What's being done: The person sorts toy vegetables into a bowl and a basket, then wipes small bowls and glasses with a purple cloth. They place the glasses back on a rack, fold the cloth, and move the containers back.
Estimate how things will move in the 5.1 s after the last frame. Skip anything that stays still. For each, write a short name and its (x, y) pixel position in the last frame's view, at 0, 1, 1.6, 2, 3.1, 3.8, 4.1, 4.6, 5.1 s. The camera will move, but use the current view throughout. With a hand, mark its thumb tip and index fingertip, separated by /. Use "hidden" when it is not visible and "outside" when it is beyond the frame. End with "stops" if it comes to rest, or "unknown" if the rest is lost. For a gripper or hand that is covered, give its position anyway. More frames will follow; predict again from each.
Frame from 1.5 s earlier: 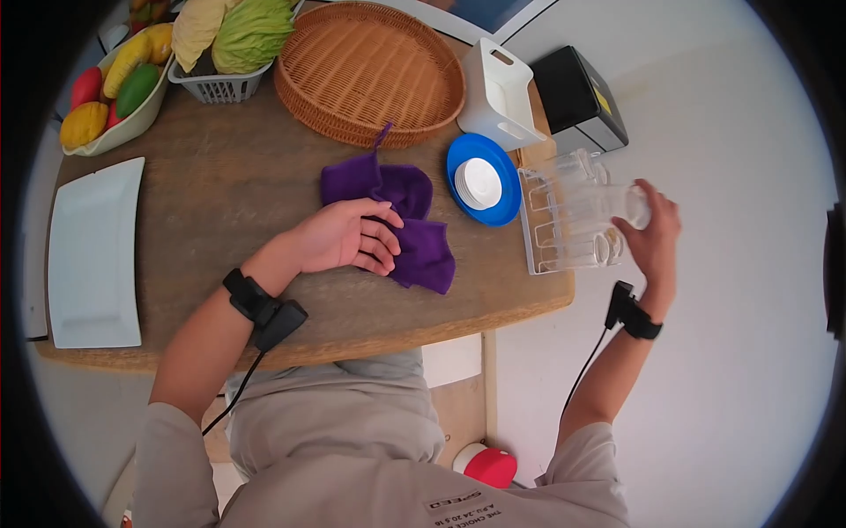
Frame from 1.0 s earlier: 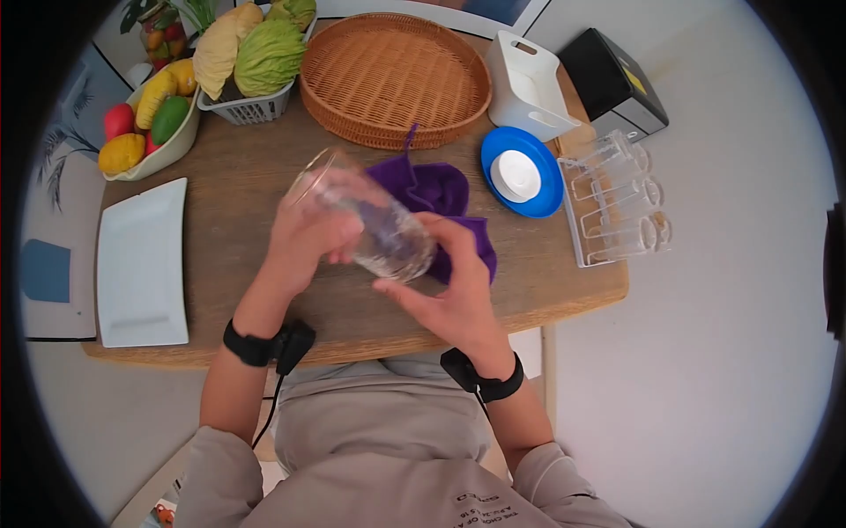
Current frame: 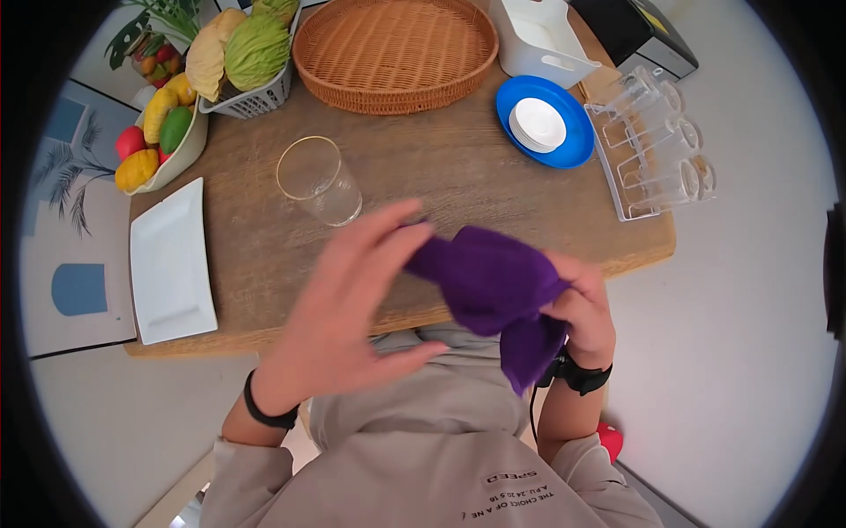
purple cloth: (500, 288) (482, 298) (469, 308) (338, 275) (388, 135) (322, 164) (301, 175) (332, 185) (355, 192)
clear gold-rimmed glass: (320, 181) (320, 181) (320, 181) (320, 181) hidden (341, 190) (311, 201) (337, 197) (360, 194)
left hand: (433, 318)/(418, 255) (528, 306)/(525, 221) (432, 327)/(450, 268) (274, 263)/(286, 211) (325, 208)/(295, 154) (350, 206)/(324, 145) (356, 201)/(298, 121) (354, 203)/(317, 131) (367, 205)/(318, 124)
right hand: (540, 303)/(510, 278) (453, 344)/(485, 266) (446, 333)/(458, 267) (378, 302)/(356, 247) (276, 190)/(276, 181) (367, 155)/(365, 139) (342, 150)/(346, 134) (373, 186)/(351, 169) (350, 179)/(349, 179)

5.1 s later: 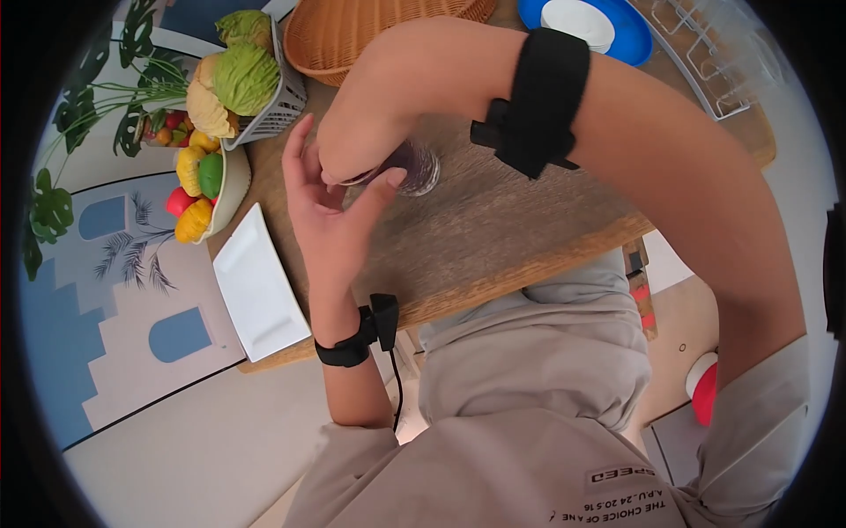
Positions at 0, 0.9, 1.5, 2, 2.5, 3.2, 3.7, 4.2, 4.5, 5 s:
purple cloth: (400, 165) (384, 145) outside hidden (588, 142) (601, 131) stops
clear gold-rimmed glass: (397, 168) (391, 172) (388, 164) (386, 158) (385, 156) (484, 112) hidden hidden (693, 6) (697, 4)
left hand: (399, 179)/(317, 118) (417, 155)/(354, 116) unknown
right hand: (367, 159)/(373, 158) (394, 165)/(373, 135) unknown

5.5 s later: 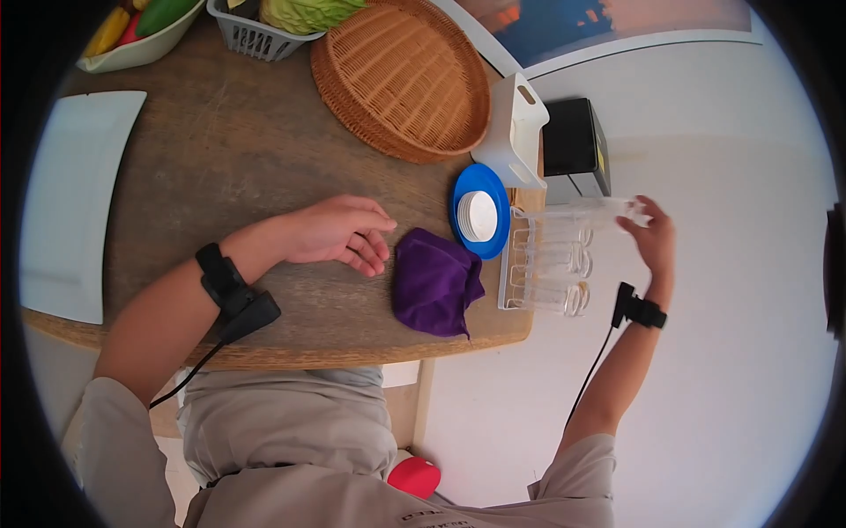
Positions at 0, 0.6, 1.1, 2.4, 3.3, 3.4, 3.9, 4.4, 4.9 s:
purple cloth: (435, 282) (435, 282) (426, 277) (458, 391) (394, 319) (360, 322) (356, 327) (383, 338) (389, 371)
clear gold-rimmed glass: (601, 214) (341, 217) (330, 181) (354, 201) stops
left hand: (391, 222)/(389, 233) (379, 299)/(405, 197) (353, 248)/(358, 178) (407, 428)/(413, 375) (336, 288)/(332, 280) (336, 297)/(329, 263) (314, 330)/(337, 295) (318, 297)/(358, 291) (412, 407)/(429, 337)
right hand: (620, 219)/(637, 199) (399, 281)/(391, 247) (474, 300)/(478, 297) (567, 404)/(560, 396) (514, 324)/(507, 331) (478, 303)/(475, 316) (471, 320)/(468, 331) (500, 379)/(481, 386) (442, 403)/(446, 406)

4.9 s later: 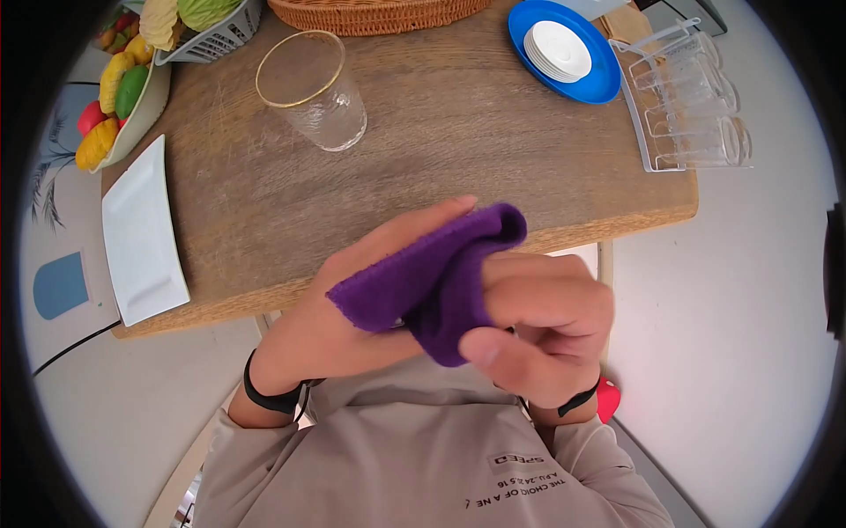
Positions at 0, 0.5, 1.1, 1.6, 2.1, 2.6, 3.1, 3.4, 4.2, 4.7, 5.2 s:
purple cloth: (434, 280) (432, 258) (412, 263) (431, 231) (387, 304) (450, 339) (521, 310) (382, 236) (327, 197) (397, 211) (390, 206)
left hand: (453, 333)/(469, 215) (368, 288)/(448, 193) (341, 244)/(436, 218) (270, 241)/(269, 221) (189, 425)/(305, 243) unknown
right hand: (457, 330)/(474, 336) (419, 323)/(425, 327) (486, 260)/(499, 190) (663, 299)/(691, 139) (568, 355)/(629, 298) (667, 451)/(683, 505) (430, 471)/(483, 453) (569, 416)/(661, 12) (472, 227)/(465, 193) (501, 220)/(503, 178) (528, 215)/(523, 194)

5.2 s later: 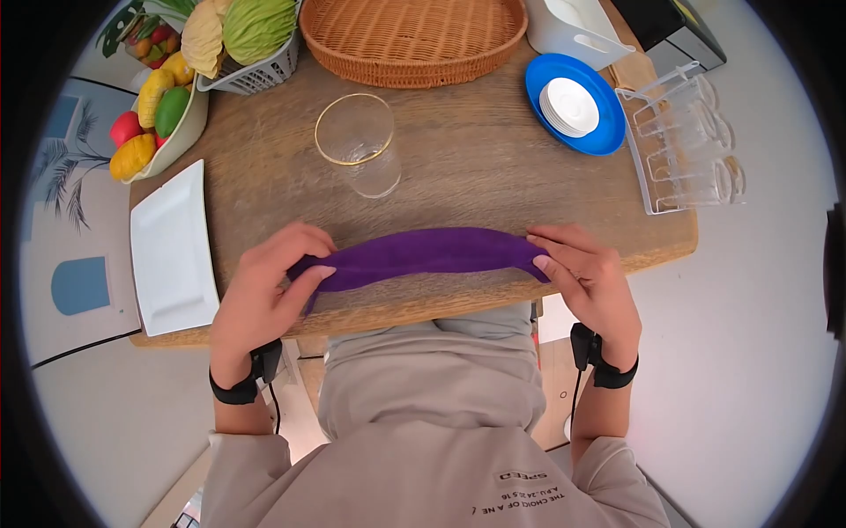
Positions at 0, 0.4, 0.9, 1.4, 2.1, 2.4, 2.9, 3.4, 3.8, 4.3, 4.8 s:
purple cloth: (426, 252) (391, 284) (381, 335) (405, 252) (405, 249) (403, 247) (407, 269) (412, 293) (404, 276) (349, 258) (343, 234)
left hand: (324, 270)/(322, 257) (317, 291)/(326, 272) (326, 347)/(308, 268) (318, 271)/(312, 224) (308, 276)/(310, 246) (390, 277)/(380, 217) (388, 296)/(400, 240) (402, 308)/(428, 238) (386, 301)/(410, 199) (294, 288)/(300, 191) (256, 234)/(254, 155)
right hand: (539, 261)/(535, 243) (509, 289)/(504, 228) (469, 349)/(455, 315) (498, 245)/(494, 205) (508, 272)/(506, 252) (424, 276)/(425, 221) (436, 285)/(419, 244) (424, 313)/(410, 247) (380, 334)/(401, 195) (370, 319)/(352, 183) (402, 312)/(365, 204)

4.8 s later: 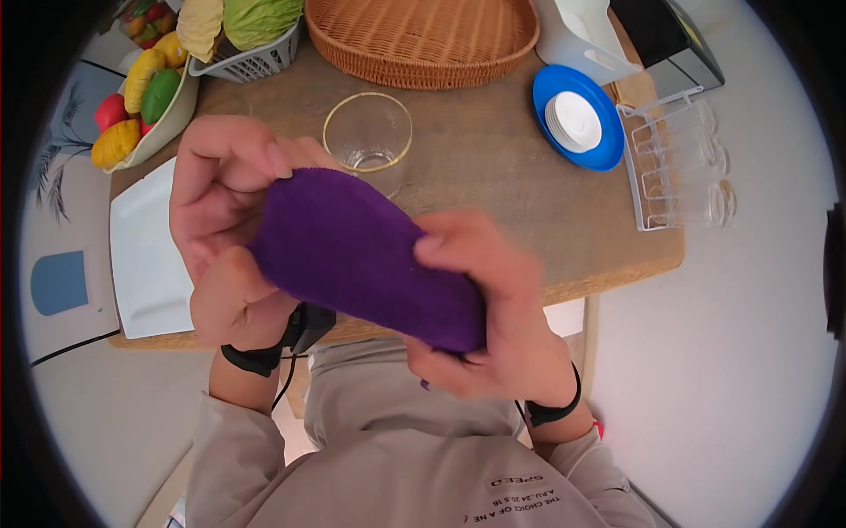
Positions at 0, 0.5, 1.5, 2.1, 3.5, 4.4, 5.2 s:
purple cloth: (366, 257) (521, 133) (358, 132) (354, 156) (343, 160) (341, 134) (344, 147)
clear gold-rimmed glass: (368, 139) (368, 139) (364, 147) (366, 157) (366, 153) stops
left hand: (267, 257)/(263, 157) (331, 169)/(294, 80) (407, 184)/(374, 95) (403, 186)/(378, 98) (404, 182)/(380, 101) (410, 183)/(385, 95) (409, 184)/(377, 96)
right hand: (416, 335)/(395, 226) (555, 220)/(551, 88) (422, 158)/(362, 114) (367, 135)/(368, 127) (372, 140)/(350, 130) (403, 142)/(351, 112) (345, 136)/(324, 101)

